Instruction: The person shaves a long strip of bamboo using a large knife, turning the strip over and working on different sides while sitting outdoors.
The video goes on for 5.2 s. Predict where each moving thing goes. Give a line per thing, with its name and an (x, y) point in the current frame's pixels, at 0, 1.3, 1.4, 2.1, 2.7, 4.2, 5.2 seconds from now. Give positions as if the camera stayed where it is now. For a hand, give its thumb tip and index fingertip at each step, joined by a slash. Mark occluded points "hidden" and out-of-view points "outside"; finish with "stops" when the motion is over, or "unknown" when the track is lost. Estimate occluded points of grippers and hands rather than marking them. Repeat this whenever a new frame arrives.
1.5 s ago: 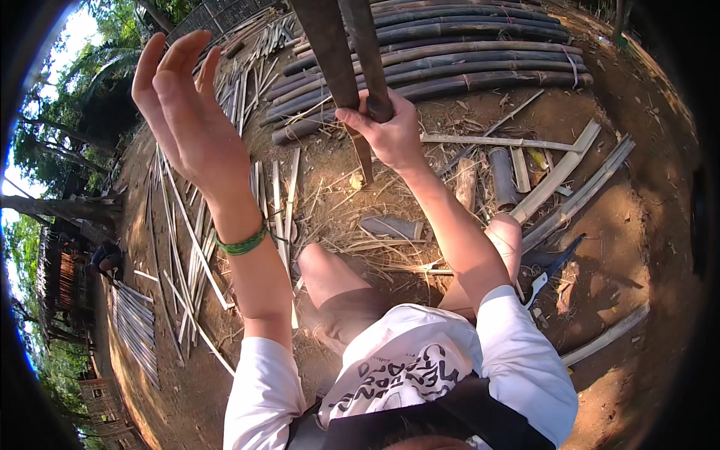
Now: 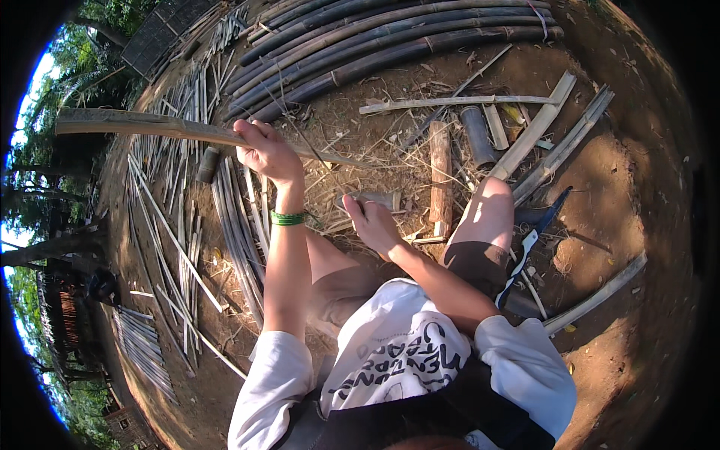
large knife with wooden handle: (332, 175) (373, 203) (368, 203) (388, 208) (365, 183) (390, 188) (386, 188)
long bamboo strip with dark outer side: (219, 135) (252, 143) (251, 141) (245, 132) (245, 127) (253, 124) (240, 115)
left hand: (235, 121)/(257, 142) (240, 122)/(267, 141) (238, 122)/(265, 142) (233, 114)/(262, 131) (241, 116)/(268, 131) (242, 118)/(268, 134) (232, 106)/(257, 106)
right hand: (346, 199)/(356, 214) (377, 212)/(389, 233) (372, 215)/(384, 237) (393, 210)/(401, 232) (370, 201)/(384, 222) (390, 196)/(400, 219) (391, 200)/(400, 224)

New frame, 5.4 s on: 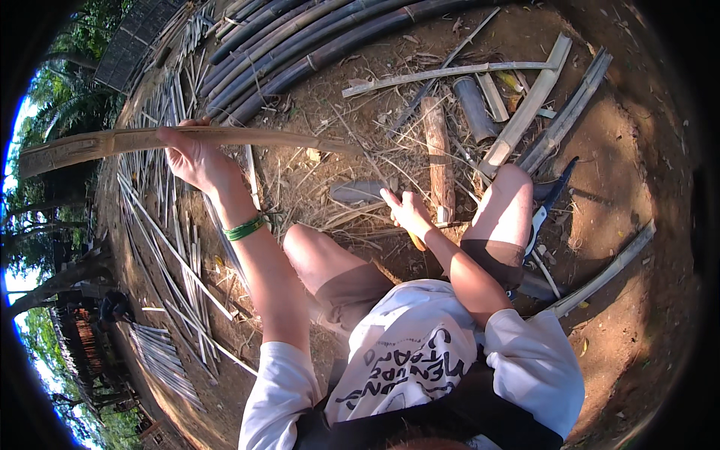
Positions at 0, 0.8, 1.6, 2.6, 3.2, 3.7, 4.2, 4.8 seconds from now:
large knife with wooden handle: (375, 171) (333, 177) (334, 169) (395, 171) (392, 177) (370, 173) (378, 182) (383, 179)
long bamboo strip with dark outer side: (191, 136) (203, 195) (215, 199) (195, 170) (181, 190) (172, 173) (186, 118) (192, 134)
left hand: (158, 139)/(191, 129) (150, 241)/(202, 192) (164, 236)/(219, 200) (142, 207)/(197, 169) (141, 223)/(192, 183) (144, 204)/(190, 167) (159, 130)/(202, 108) (152, 153)/(204, 121)
right hand: (382, 194)/(396, 212) (360, 210)/(376, 224) (373, 195)/(389, 208) (396, 180)/(411, 198) (398, 187)/(416, 203) (381, 191)/(392, 215) (385, 193)/(395, 217) (389, 187)/(399, 211)

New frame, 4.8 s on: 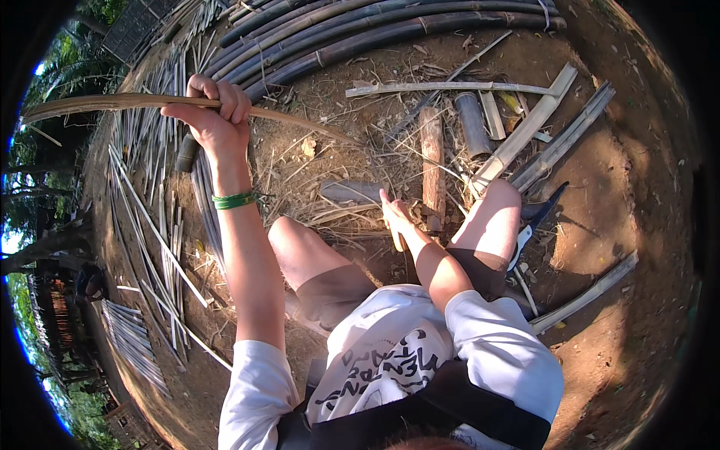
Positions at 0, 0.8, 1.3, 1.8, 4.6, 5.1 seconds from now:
large knife with wooden handle: (377, 180) (389, 177) (393, 174) (390, 177) (385, 176) (322, 165)
long bamboo strip with dark outer side: (202, 102) (149, 117) (190, 236) (215, 252) hidden hidden
long bamboo strip with dark outer side: (261, 189) (261, 189) (261, 189) (261, 189) (129, 133) (154, 116)
left hand: (159, 114)/(216, 91) (87, 127)/(105, 113) (163, 276)/(175, 262) (209, 294)/(220, 282) (36, 209)/(28, 172) unknown
right hand: (382, 189)/(388, 214) (395, 190)/(400, 214) (400, 188)/(408, 211) (401, 187)/(410, 209) (392, 191)/(400, 214) (353, 184)/(376, 189)

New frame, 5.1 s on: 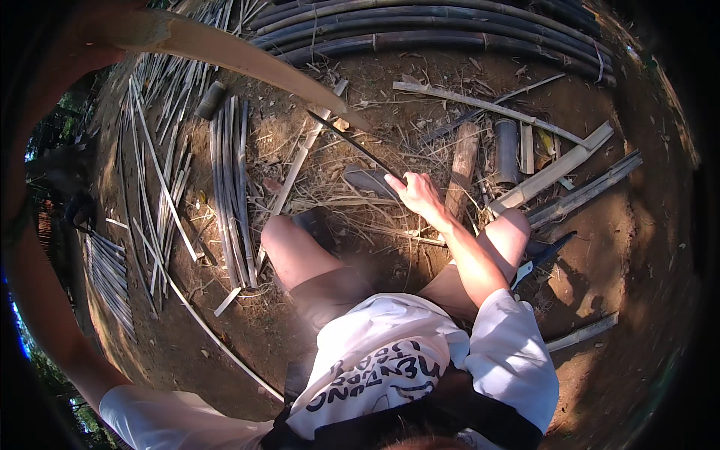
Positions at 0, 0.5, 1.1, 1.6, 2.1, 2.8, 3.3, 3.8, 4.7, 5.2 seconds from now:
large knife with wooden handle: (362, 151) (398, 169) (423, 184) (387, 121) (386, 134) (328, 93) (337, 100) (347, 121) (401, 165) (398, 161)
long bamboo strip with dark outer side: (206, 53) (240, 43) (273, 45) (301, 20) (274, 80) (290, 92) (294, 85) (286, 92) (286, 102) (281, 105)
right hand: (389, 178)/(408, 188) (403, 181)/(415, 203) (413, 212)/(416, 226) (383, 168)/(388, 189) (383, 193)/(388, 194) (360, 188)/(364, 199) (369, 192)/(376, 207) (371, 201)/(379, 220) (404, 185)/(400, 215) (404, 183)/(401, 213)

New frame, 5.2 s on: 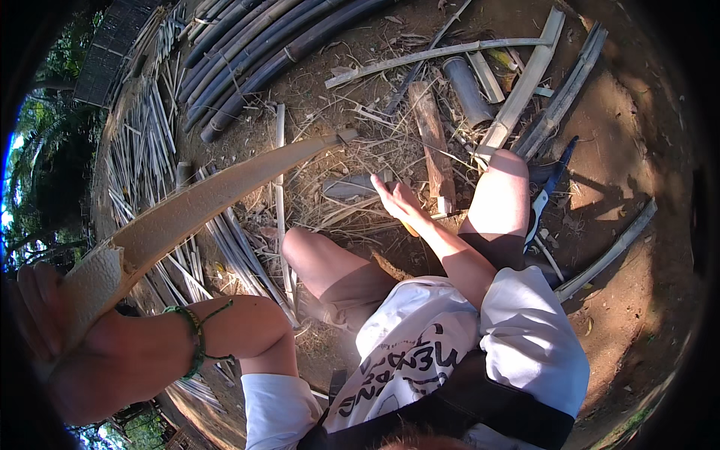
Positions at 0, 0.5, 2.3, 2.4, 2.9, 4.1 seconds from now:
large knife with wooden handle: (360, 160) (345, 155) (375, 157) (343, 151) (257, 166) (329, 160)
long bamboo strip with dark outer side: (197, 202) (198, 188) (196, 167) (193, 163) (196, 196) (224, 233)
right hand: (375, 179)/(389, 206) (373, 184)/(381, 197) (384, 170)/(395, 198) (366, 173)/(376, 199) (321, 219)/(344, 238) (363, 214)/(375, 234)

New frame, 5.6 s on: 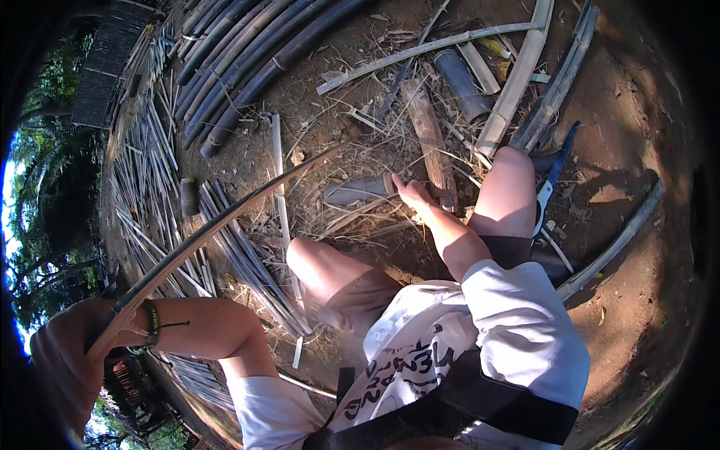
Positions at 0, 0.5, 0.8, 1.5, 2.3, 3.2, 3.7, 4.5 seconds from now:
large knife with wooden handle: (385, 166) (378, 167) (349, 164) (309, 182) (182, 253) (304, 178) (369, 160) (375, 162)
long bamboo strip with dark outer side: (202, 234) (156, 202) (164, 205) (186, 233) (186, 303) (208, 239) (207, 223) (198, 193)
right hand: (394, 173)/(406, 197) (382, 175)/(396, 195) (369, 202)/(382, 217) (333, 216)/(351, 229) (293, 308)/(312, 298) (352, 209)/(370, 223) (378, 177)/(395, 192) (386, 173)/(403, 195)

